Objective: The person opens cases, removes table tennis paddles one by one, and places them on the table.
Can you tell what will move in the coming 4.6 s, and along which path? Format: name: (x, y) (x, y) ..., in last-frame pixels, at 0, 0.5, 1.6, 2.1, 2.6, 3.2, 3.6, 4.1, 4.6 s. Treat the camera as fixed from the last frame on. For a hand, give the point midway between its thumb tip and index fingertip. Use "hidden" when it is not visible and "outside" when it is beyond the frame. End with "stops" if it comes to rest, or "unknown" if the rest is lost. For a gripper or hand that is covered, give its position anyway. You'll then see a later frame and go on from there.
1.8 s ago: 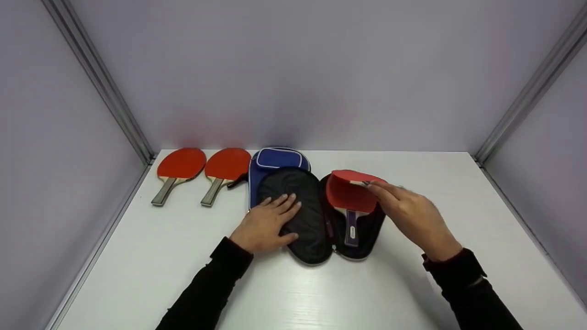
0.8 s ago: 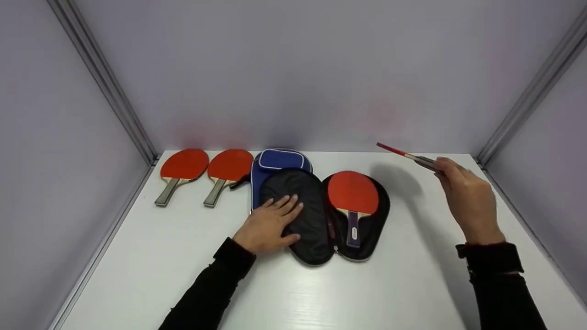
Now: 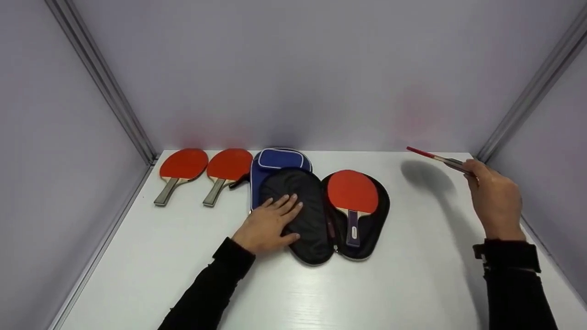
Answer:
red paddle with purple handle: (432, 157) (446, 163) (453, 166) (454, 169) stops
right hand: (463, 170) (476, 172) (467, 186) (472, 195) (469, 191) (449, 177) (422, 179) (387, 198) (362, 223)

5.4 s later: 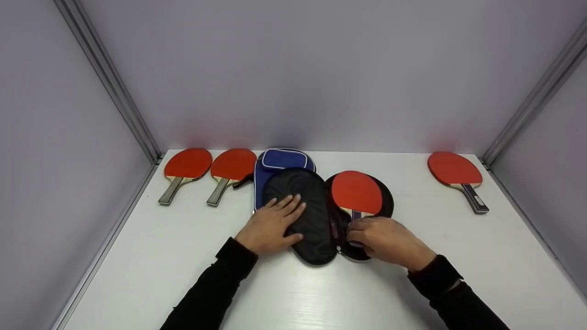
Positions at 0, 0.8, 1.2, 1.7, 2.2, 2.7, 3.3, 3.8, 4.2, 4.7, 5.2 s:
red paddle with purple handle: (357, 199) (358, 195) (360, 190) (367, 182) (374, 178) (380, 172) (406, 167) stops
right hand: (355, 239) (364, 231) (365, 219) (379, 198) (400, 181) (416, 173) (434, 170) (431, 177) (427, 184) (420, 195) (425, 192)

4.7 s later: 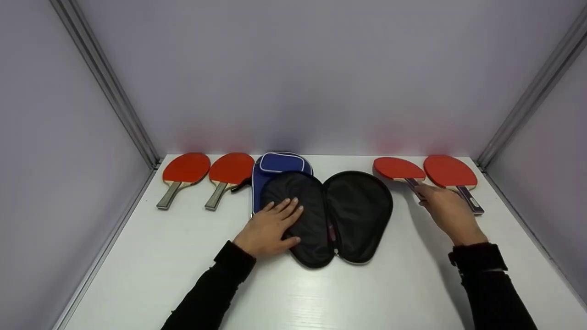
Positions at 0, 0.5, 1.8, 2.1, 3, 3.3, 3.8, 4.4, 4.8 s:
maroon paddle case with black lining: (328, 219) (328, 219) (329, 221) (329, 221) (333, 220) (341, 219) (347, 218) (358, 220) (358, 221)
left hand: (301, 222) (302, 222) (300, 221) (294, 224) (292, 196) (305, 184) (329, 180) (335, 195) (335, 197)
right hand: (416, 197) (421, 194) (388, 207) (382, 219) (380, 223) (380, 224) (380, 223) (386, 229) (386, 220)

